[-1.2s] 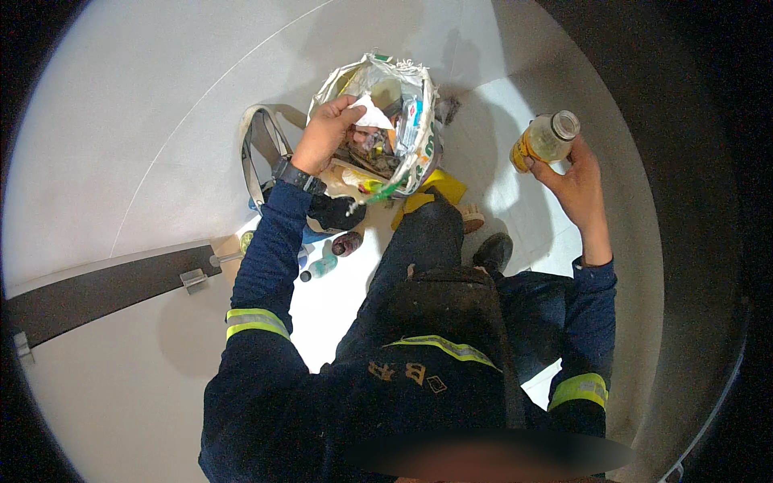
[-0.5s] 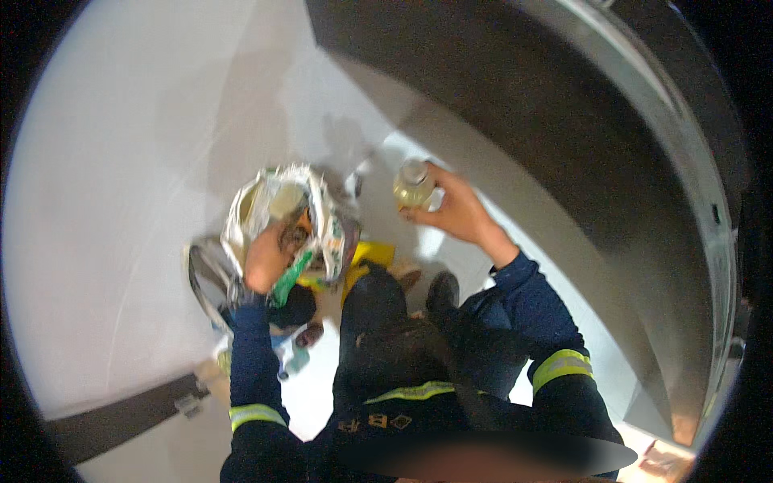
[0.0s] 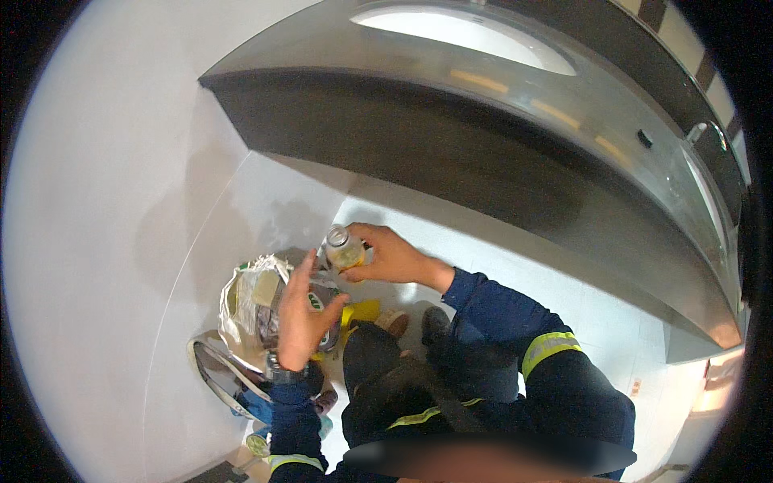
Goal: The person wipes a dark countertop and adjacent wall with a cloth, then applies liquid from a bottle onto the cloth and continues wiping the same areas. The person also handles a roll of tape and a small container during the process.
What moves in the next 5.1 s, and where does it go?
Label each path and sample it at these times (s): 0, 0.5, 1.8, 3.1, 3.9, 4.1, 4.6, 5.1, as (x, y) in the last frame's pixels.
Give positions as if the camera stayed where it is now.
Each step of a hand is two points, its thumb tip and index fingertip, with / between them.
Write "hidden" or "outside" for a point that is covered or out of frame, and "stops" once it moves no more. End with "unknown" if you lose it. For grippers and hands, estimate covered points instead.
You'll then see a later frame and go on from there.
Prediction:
clear plastic bottle with yellow label: (345, 251) (327, 271) (275, 235) (316, 111) (721, 207) (738, 217) (724, 233) (721, 302)
left hand: (335, 293)/(314, 256) (345, 284)/(315, 255) (302, 249)/(264, 198) (312, 101)/(295, 74) (724, 269)/(692, 131) (736, 260)/(725, 160) (726, 250)/(716, 209) (719, 309)/(709, 289)
right hand: (346, 277)/(340, 239) (392, 290)/(382, 233) (533, 69)/(503, 70) (530, 102)/(527, 77) (678, 342)/(678, 319) (701, 375)/(703, 364) (733, 313)/(733, 310) (710, 318)/(711, 320)

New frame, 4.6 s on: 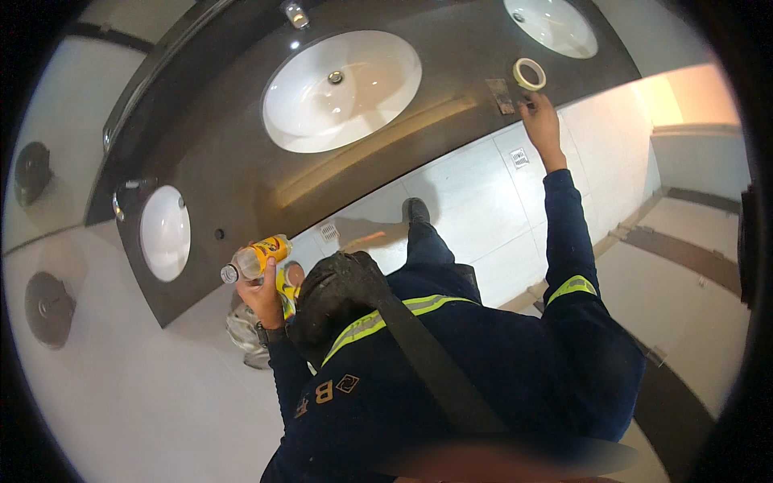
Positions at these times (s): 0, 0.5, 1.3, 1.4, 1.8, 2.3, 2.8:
clear plastic bottle with yellow label: (257, 258) (250, 320) (197, 293) (196, 287) (204, 271) (201, 254) (200, 253)
black bottle cap: (220, 233) (220, 233) (220, 233) (220, 233) (227, 219) (251, 186) (251, 185)
metal scraper with dark handle: (502, 98) (512, 89) (299, 181) (288, 188) (308, 189) (308, 189) (320, 190)
left hand: (268, 260)/(247, 249) (262, 311)/(250, 311) (205, 290)/(193, 290) (203, 283)/(193, 284) (211, 270)/(198, 269) (210, 255)/(196, 246) (208, 255)/(196, 245)
right hand: (521, 103)/(528, 93) (515, 99)/(525, 95) (286, 195)/(273, 178) (268, 211)/(253, 195) (242, 229)/(233, 224) (262, 187)/(253, 175) (293, 219)/(287, 204)

